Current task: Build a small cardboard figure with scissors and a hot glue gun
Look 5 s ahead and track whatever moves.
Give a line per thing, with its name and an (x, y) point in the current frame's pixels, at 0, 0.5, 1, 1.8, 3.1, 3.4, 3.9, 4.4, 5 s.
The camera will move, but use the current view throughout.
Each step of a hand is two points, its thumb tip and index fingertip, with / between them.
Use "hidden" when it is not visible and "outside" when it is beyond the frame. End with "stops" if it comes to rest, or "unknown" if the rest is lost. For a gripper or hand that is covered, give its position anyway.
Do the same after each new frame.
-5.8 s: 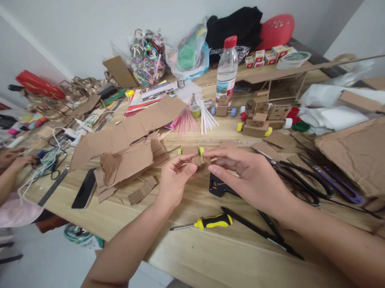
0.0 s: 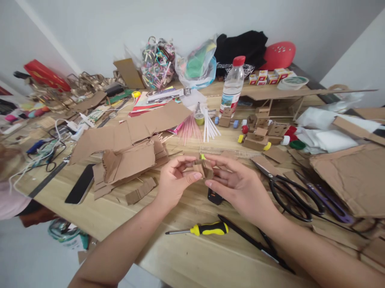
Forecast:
left hand: (205, 174)/(193, 160) (206, 178)/(191, 166) (207, 182)/(200, 172) (205, 180)/(202, 167) (206, 181)/(205, 168) (203, 178)/(204, 168) (203, 178)/(205, 168) (199, 175)/(194, 163) (205, 178)/(201, 166)
right hand: (203, 182)/(200, 159) (202, 182)/(205, 159) (201, 183)/(202, 165) (206, 179)/(204, 164) (205, 179)/(205, 163) (204, 179)/(205, 164) (210, 174)/(205, 164) (212, 170)/(207, 159) (204, 181)/(204, 162)

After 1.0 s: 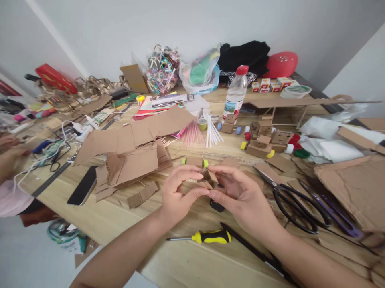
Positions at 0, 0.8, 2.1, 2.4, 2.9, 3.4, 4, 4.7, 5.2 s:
left hand: (211, 188)/(204, 178) (209, 186)/(206, 173) (210, 188)/(209, 175) (207, 185)/(208, 174) (207, 185)/(209, 175) (203, 182)/(198, 169) (209, 185)/(206, 172) (204, 177)/(207, 167) (203, 175)/(208, 163)
right hand: (205, 190)/(206, 171) (211, 185)/(208, 170) (209, 186)/(209, 170) (208, 186)/(210, 170) (215, 181)/(209, 170) (216, 177)/(211, 166) (208, 187)/(209, 168) (211, 180)/(210, 166) (213, 180)/(212, 166)

